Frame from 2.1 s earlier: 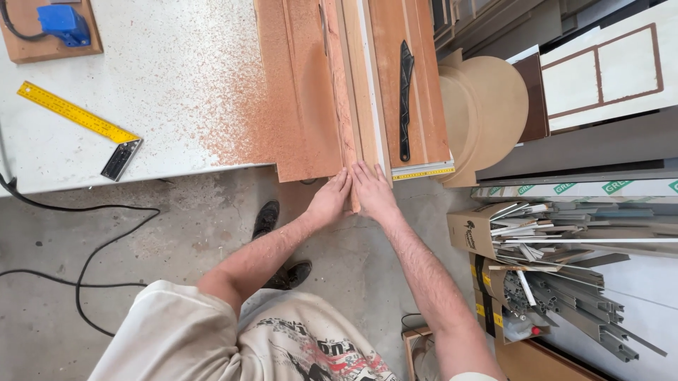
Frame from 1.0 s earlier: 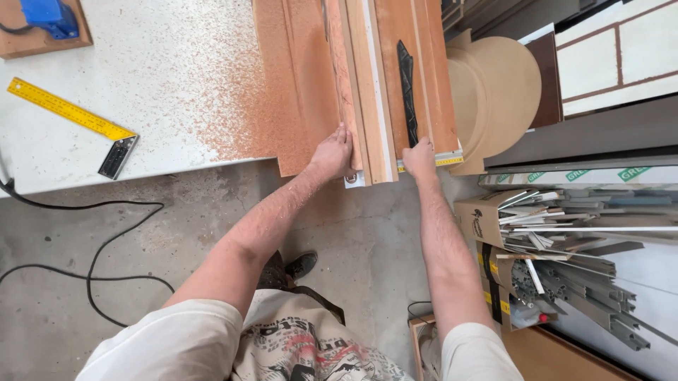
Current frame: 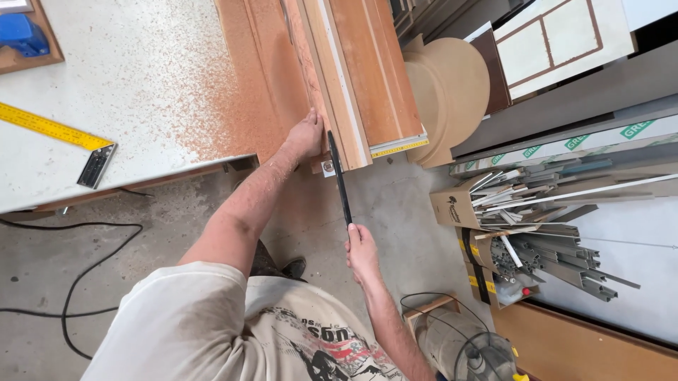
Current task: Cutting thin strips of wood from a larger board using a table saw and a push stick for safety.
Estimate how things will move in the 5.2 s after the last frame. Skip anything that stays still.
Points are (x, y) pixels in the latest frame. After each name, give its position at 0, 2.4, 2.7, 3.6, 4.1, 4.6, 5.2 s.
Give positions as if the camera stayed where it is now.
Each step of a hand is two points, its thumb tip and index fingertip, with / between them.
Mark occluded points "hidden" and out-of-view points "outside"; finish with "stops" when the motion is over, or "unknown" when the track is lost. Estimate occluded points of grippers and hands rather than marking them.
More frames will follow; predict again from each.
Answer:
black push stick: (340, 183) outside outside outside (378, 64) (386, 80) (386, 80)
wooden board with dark scribble marks: (306, 58) outside outside outside outside outside (349, 200)
right hand: (352, 227)/(345, 230) (298, 40)/(295, 46) (295, 24)/(291, 31) (340, 46)/(342, 55) (380, 92)/(396, 96) (314, 158)/(326, 134) (372, 317)/(380, 302)

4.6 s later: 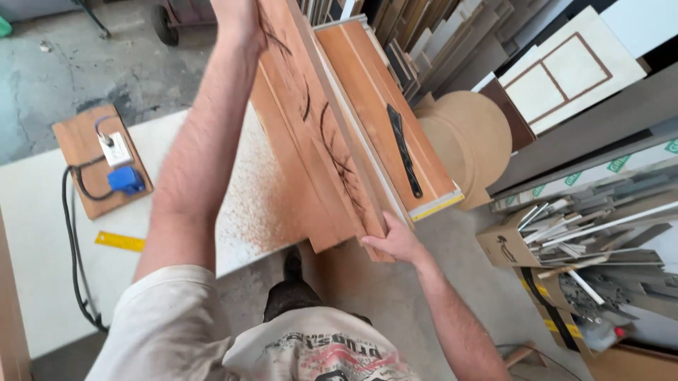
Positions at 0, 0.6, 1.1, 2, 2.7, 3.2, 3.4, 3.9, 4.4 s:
wooden board with dark scribble marks: (321, 116) (397, 267) (387, 250) (372, 213) (364, 188) (362, 180) (360, 178) (353, 160) (350, 157)
right hand: (362, 243)/(368, 218) outside/(449, 369) outside/(437, 340) (439, 355)/(422, 314) (423, 318)/(407, 281) (415, 296)/(399, 261) (411, 284)/(395, 250) (396, 252)/(379, 217) (390, 239)/(373, 205)

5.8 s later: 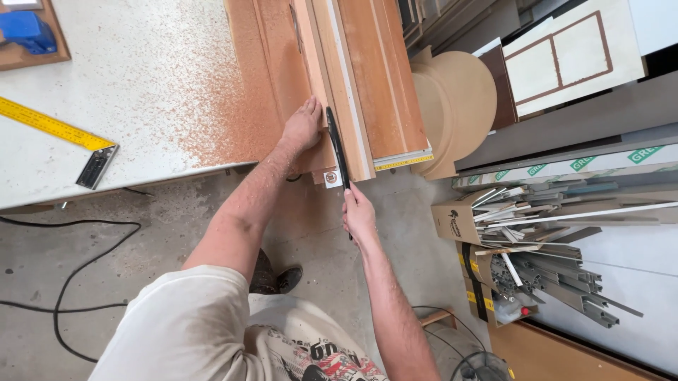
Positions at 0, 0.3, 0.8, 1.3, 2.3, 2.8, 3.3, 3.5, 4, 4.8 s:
black push stick: (341, 167) (332, 127) (307, 39) outside (387, 85) (394, 87) stops
wooden board with dark scribble marks: (312, 53) (305, 18) outside outside outside (122, 56) outside outside outside outside
left hand: (320, 132)/(318, 102) (258, 76)/(257, 49) outside outside outside (114, 227)/(79, 189) outside outside outside outside
right hand: (348, 192)/(348, 182) (338, 152)/(338, 144) (312, 68)/(319, 67) outside (391, 110)/(405, 105) (99, 127)/(115, 113) outside outside/(2, 221) (42, 233)/(73, 228) (13, 243)/(45, 236)

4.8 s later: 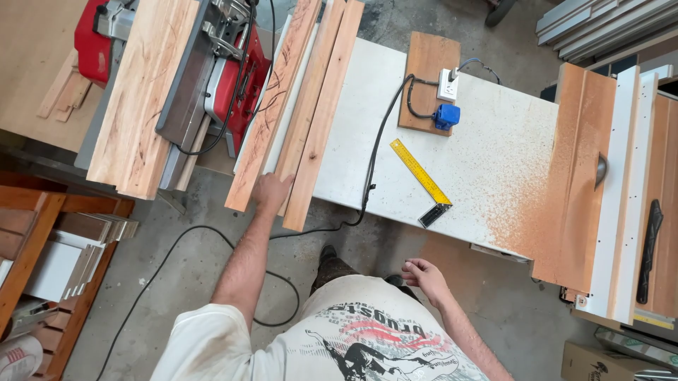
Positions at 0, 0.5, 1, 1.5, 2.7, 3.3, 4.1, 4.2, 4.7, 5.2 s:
plain wooden board: (309, 101) (308, 101) (450, 153) (590, 259) (636, 229) (651, 261) (623, 304) (614, 311) (598, 339) (585, 318)
left hand: (294, 176)/(275, 183) (285, 186)/(267, 193) (400, 245)/(411, 264) (594, 297)/(599, 296) outside outside (666, 368)/outside (647, 365)/outside (609, 368)/(642, 363) (616, 305)/(612, 299)
right hand: (406, 264)/(407, 262) (401, 254)/(400, 250) (453, 208)/(458, 195) (578, 372)/(590, 350) (593, 365)/(601, 355) outside outside outside outside outside

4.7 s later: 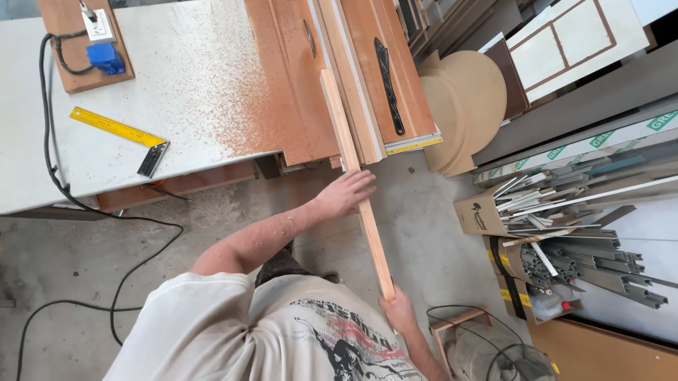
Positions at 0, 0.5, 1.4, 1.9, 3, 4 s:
plain wooden board: (358, 190) (352, 177) (351, 164) (348, 145) (339, 113) (330, 80)
left hand: (357, 210)/(372, 189) (344, 151)/(346, 148) (348, 139)/(339, 133) (343, 124)/(335, 119) (337, 106)/(333, 104) (337, 133)/(336, 124)
right hand: (381, 298)/(384, 290) (374, 272)/(375, 260) (392, 289)/(380, 255) (388, 272)/(375, 235) (381, 235)/(366, 200) (362, 181)/(349, 146)

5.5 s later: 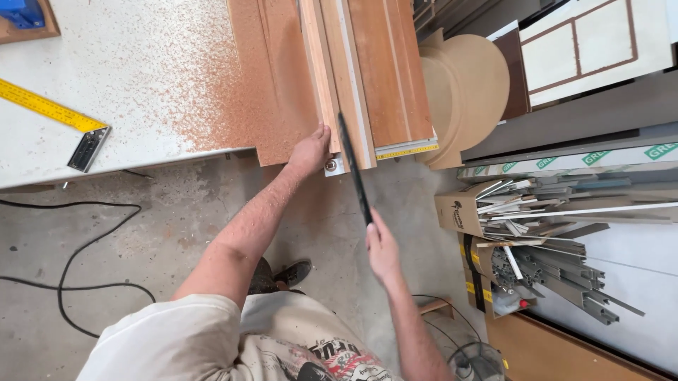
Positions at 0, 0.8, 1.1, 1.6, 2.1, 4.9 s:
black push stick: (356, 174) (340, 182) (337, 162) (333, 140) (331, 113) outside
plain wooden board: (320, 66) (314, 46) (306, 24) outside outside outside
left hand: (330, 160)/(328, 128) (327, 140)/(325, 114) (314, 105)/(313, 92) outside outside unknown
right hand: (375, 222)/(373, 209) (348, 227)/(350, 213) (344, 209)/(347, 197) (337, 191)/(343, 188) (337, 163)/(343, 164) outside

